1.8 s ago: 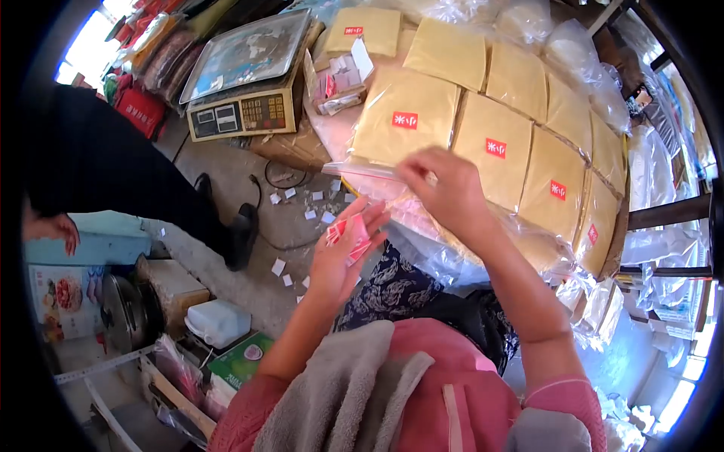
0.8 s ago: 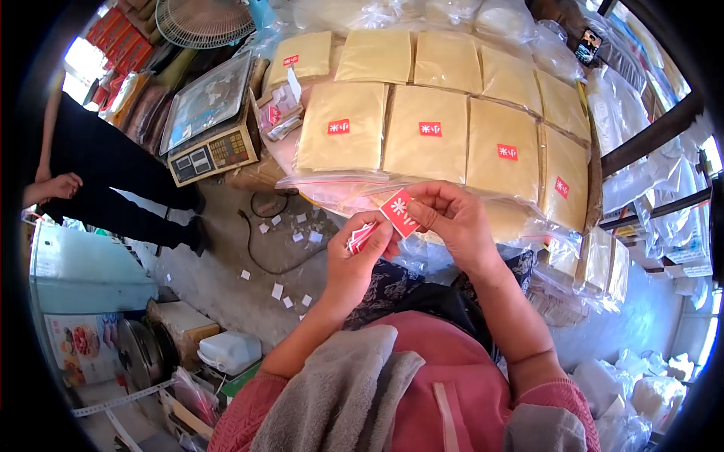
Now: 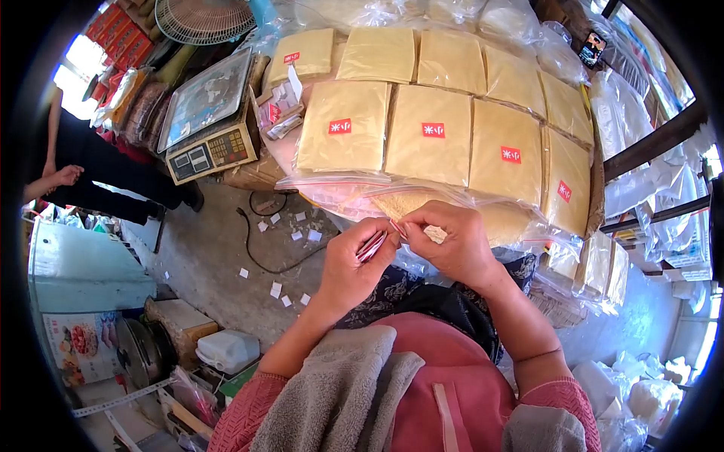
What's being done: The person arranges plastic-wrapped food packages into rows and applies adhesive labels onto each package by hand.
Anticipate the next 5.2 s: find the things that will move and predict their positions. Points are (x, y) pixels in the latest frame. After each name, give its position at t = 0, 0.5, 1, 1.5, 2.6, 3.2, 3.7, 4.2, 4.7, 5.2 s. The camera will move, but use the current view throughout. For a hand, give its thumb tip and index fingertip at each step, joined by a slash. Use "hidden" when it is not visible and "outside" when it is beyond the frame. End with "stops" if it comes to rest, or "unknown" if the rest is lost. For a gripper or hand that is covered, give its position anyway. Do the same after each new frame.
stack of red labels: (371, 245) (303, 245) (295, 190) (373, 195) (418, 233) (417, 224) (419, 230) (427, 230) (407, 216) (318, 243)
red adhesive label: (397, 228) (398, 153) (370, 48) (378, 48) stops
red adhesive label: hidden hidden hidden hidden (420, 221) (447, 203) (451, 209) (442, 217) (439, 199) (448, 115)
white label backing paper: hidden hidden hidden hidden hidden hidden hidden hidden (436, 194) (344, 234)
left hand: (397, 239)/(393, 233) (321, 236)/(327, 233) (305, 178)/(319, 178) (374, 165)/(389, 158) (426, 221)/(446, 195) (419, 198)/(438, 192) (451, 223)/(453, 220) (453, 223)/(449, 220) (431, 205)/(431, 204) (333, 241)/(335, 245)
right hand: (409, 229)/(407, 222) (409, 141)/(407, 149) (377, 56)/(377, 54) (383, 219)/(354, 149) (436, 242)/(454, 224) (475, 204)/(470, 187) (477, 202)/(468, 188) (466, 219)/(466, 210) (459, 183)/(450, 186) (461, 47)/(461, 47)

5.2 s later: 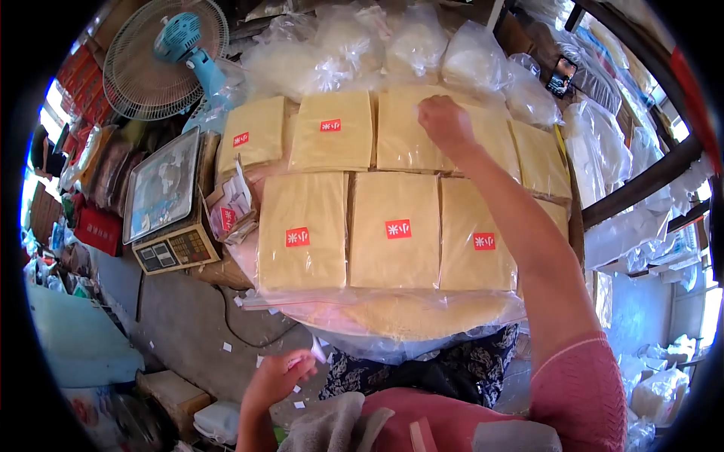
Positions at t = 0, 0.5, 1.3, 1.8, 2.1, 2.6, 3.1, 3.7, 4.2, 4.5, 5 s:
stack of red labels: (294, 364) (331, 349) (398, 381) (399, 384) (398, 374) (415, 390) (334, 377) (371, 291) (435, 336) (434, 362) (427, 352)
red adhesive label: (412, 208) (412, 130) stops
red adhesive label: hidden hidden (425, 338) (435, 345) (427, 339) (431, 355) (463, 288) (485, 137) stops
white label backing paper: (318, 350) (327, 341) (342, 325) stops
left hand: (309, 362)/(312, 361) (343, 325)/(358, 329) (390, 364)/(418, 345) (428, 379)/(431, 373) (422, 368)/(422, 362) (442, 381)/(438, 374) (356, 371)/(358, 367) (389, 277)/(398, 278) (441, 314)/(459, 301) (421, 331)/(463, 319) (420, 322)/(441, 315)
right hand: (424, 119)/(424, 118) (415, 281)/(418, 273) (434, 359)/(428, 347) (449, 361)/(442, 338) (448, 362)/(451, 349) (456, 379)/(456, 370) (489, 297)/(479, 296) (490, 146)/(491, 144) (446, 333)/(455, 322) (449, 349)/(454, 344) (469, 328)/(468, 315)

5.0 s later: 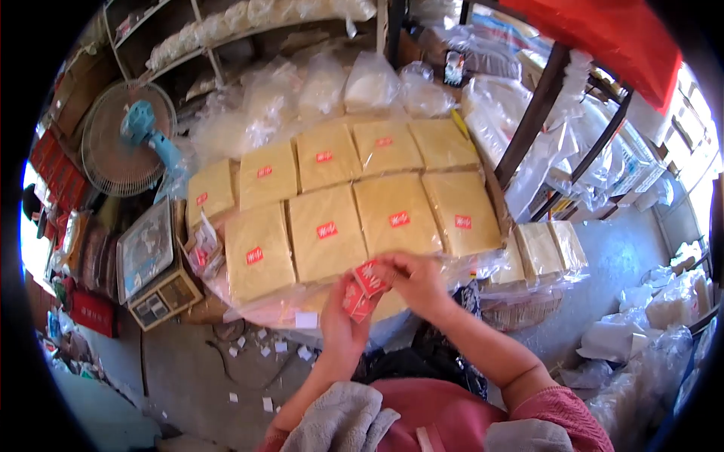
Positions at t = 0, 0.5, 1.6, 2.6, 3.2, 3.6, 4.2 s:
stack of red labels: (356, 302) (344, 304) (347, 292) (336, 356) (352, 350) (350, 352) (344, 354)
red adhesive label: (370, 277) (378, 284) (396, 254) (438, 143) stops
wrapped yellow food package: (539, 250) (539, 250) (539, 250) (539, 250) (539, 248) (571, 262) (444, 117)
left hand: (339, 276)/(357, 269) (366, 294)/(370, 294) (366, 282)/(369, 281) (348, 356)/(349, 359) (366, 348)/(366, 353) (365, 346)/(367, 350) (359, 348)/(364, 351)
right hand: (378, 269)/(376, 261) (380, 272)/(374, 266) (410, 243)/(406, 247) (513, 226)/(508, 227) (547, 267)/(540, 278) (602, 237)/(596, 244) (477, 114)/(470, 125)

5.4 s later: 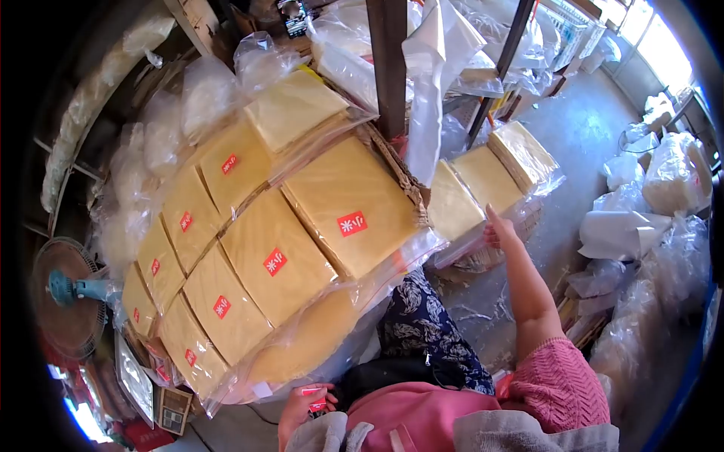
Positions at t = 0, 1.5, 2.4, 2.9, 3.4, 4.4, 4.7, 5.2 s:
stack of red labels: (315, 399) (305, 406) (311, 402) (313, 398) (309, 404) (303, 407) (306, 406) (311, 398)
wrapped yellow food package: (486, 181) (211, 166) (229, 161) stops
wrapped yellow food package: (451, 203) (451, 203) (451, 203) (448, 206) (495, 288) (181, 212) stops
left hand: (325, 391)/(331, 388) (311, 400)/(324, 394) (319, 395)/(327, 390) (321, 389)/(328, 385) (316, 396)/(327, 390) (306, 402)/(319, 394) (311, 399)/(323, 392) (317, 388)/(325, 385)
right hand: (487, 209)/(488, 226) (233, 163)/(231, 176) (471, 232)/(467, 244) (456, 226)/(456, 244) (524, 255)/(549, 283) (184, 242)/(185, 251) (288, 306)/(290, 318) (500, 213)/(496, 227)

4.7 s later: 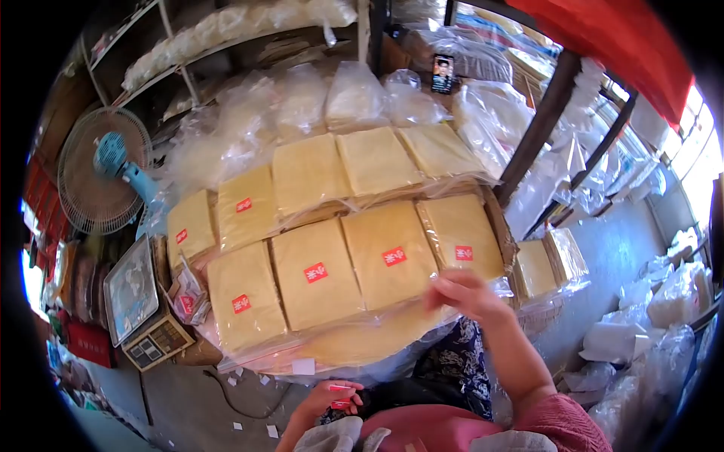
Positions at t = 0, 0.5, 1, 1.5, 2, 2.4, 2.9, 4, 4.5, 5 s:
stack of red labels: (339, 398) (349, 391) (348, 390) (341, 396) (332, 396) (334, 396) (349, 391) (349, 388) (351, 394) (354, 386)
wrapped yellow food package: (534, 268) (533, 269) (538, 263) (436, 280) (238, 200) stops
wrapped yellow food package: hidden hidden hidden hidden hidden hidden (532, 272) (556, 297) (463, 227) (465, 229)
left hand: (352, 391)/(361, 389) (361, 383)/(364, 383) (362, 381)/(365, 382) (353, 391)/(363, 389) (341, 392)/(355, 389) (344, 391)/(356, 389) (360, 382)/(364, 383) (362, 379)/(368, 380) (363, 386)/(368, 383) (365, 378)/(367, 381)
right hand: (441, 280)/(431, 292) (537, 295)/(531, 305) (556, 268)/(552, 280) (517, 240)/(512, 235) (224, 222)/(220, 235) (243, 266)/(241, 276) (536, 308)/(532, 316) (618, 290)/(614, 287) (489, 263)/(481, 276) (571, 282)/(567, 293)

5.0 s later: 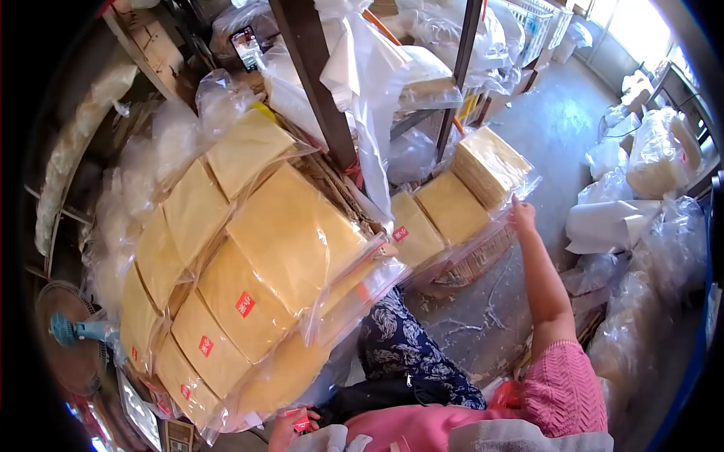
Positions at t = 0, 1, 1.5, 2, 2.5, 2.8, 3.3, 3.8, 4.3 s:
stack of red labels: (297, 420) (296, 423) (294, 432) (246, 406) (239, 385) (241, 386) (252, 400) (224, 435) (196, 405)
wrapped yellow food package: (496, 162) (417, 356) (221, 327) (226, 313) (234, 301) stops
wrapped yellow food package: hidden hidden (473, 199) (473, 199) (491, 169) (491, 167) (485, 276) (167, 428) (173, 383)
left hand: (302, 410)/(310, 410) (298, 416)/(309, 408) (295, 425)/(305, 415) (253, 399)/(254, 385) (252, 373)/(237, 358) (252, 374)/(237, 360) (258, 390)/(245, 374) (221, 427)/(220, 413) (197, 399)/(199, 390)
right hand: (510, 194)/(512, 208) (514, 306)/(508, 268) (250, 372)/(260, 380) (300, 375)/(296, 376) (504, 208)/(502, 216) (501, 193)/(502, 204) (545, 193)/(555, 215) (209, 446)/(208, 440) (223, 419)/(233, 416)

